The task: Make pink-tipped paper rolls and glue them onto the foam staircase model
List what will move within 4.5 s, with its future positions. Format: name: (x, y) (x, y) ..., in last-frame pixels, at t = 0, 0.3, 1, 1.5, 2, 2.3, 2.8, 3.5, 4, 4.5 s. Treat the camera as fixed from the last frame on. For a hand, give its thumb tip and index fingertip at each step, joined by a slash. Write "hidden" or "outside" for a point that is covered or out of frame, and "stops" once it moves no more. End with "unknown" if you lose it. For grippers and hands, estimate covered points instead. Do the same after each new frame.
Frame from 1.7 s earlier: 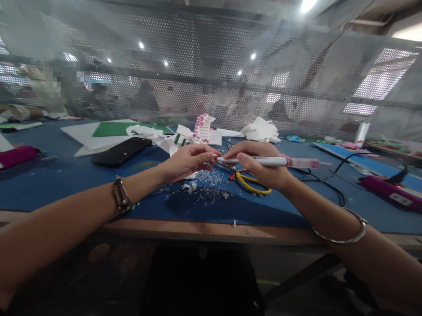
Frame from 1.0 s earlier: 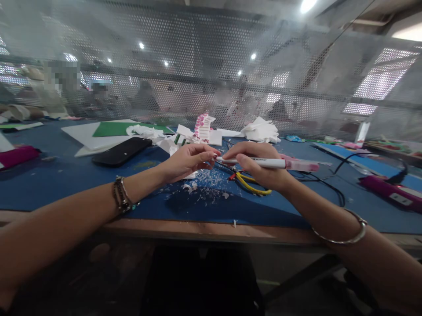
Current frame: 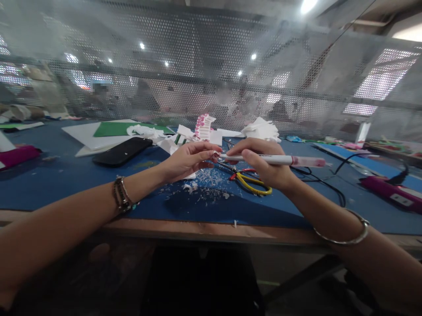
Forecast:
white and pink acrylic marker: (276, 160) (276, 159) (276, 158) (273, 164) (269, 169) (267, 173) (270, 171) (272, 169) (271, 166) (274, 163)
right hand: (240, 151)/(228, 158) (240, 153)/(228, 159) (240, 152)/(229, 159) (238, 158)/(227, 160) (234, 165)/(226, 163) (233, 167)/(224, 164) (233, 168)/(224, 166) (236, 166)/(226, 165) (236, 160)/(228, 158) (238, 159)/(228, 159)

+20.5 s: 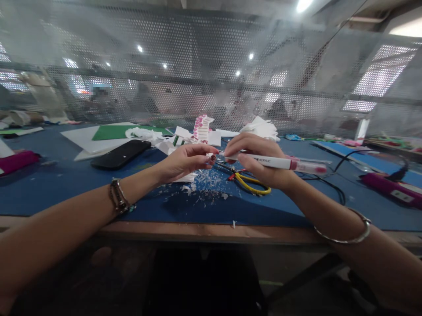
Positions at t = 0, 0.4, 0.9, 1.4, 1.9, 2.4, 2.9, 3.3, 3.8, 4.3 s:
small pink-tipped white paper roll: (212, 157) (213, 158) (213, 158) (213, 159) (212, 157) (211, 156) (209, 156) (202, 156) (203, 159) (207, 163)
white and pink acrylic marker: (274, 162) (272, 163) (271, 164) (269, 167) (272, 166) (272, 165) (282, 152) (277, 152) (272, 154) (269, 152)
left hand: (213, 162)/(217, 154) (217, 166)/(218, 158) (216, 165)/(217, 157) (217, 166)/(217, 157) (216, 164)/(214, 156) (215, 163)/(213, 156) (213, 162)/(216, 154) (206, 157)/(211, 158) (211, 152)/(212, 161) (214, 160)/(213, 167)
right hand: (238, 157)/(226, 161) (235, 161)/(224, 164) (234, 161)/(223, 164) (235, 161)/(223, 166) (235, 161)/(224, 164) (237, 161)/(225, 166) (249, 147)/(238, 150) (247, 148)/(237, 151) (242, 151)/(233, 154) (242, 151)/(234, 153)

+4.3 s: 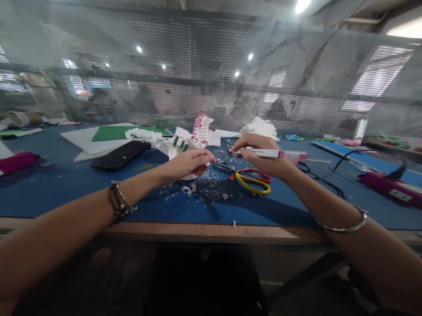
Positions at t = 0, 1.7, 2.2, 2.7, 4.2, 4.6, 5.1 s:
small pink-tipped white paper roll: (207, 163) (205, 149) (200, 141) (197, 138) (201, 137) stops
white and pink acrylic marker: (269, 153) (238, 168) stops
pink hot glue gun: (291, 161) (270, 130) (252, 122) (245, 127) (243, 119) stops
left hand: (214, 160)/(213, 167) (210, 154)/(205, 147) (199, 138)/(203, 143) (196, 138)/(199, 139) (200, 139)/(204, 141) stops
right hand: (242, 151)/(234, 154) (273, 137)/(280, 143) (250, 136)/(265, 140) (244, 141)/(260, 144) (250, 138)/(252, 125) stops

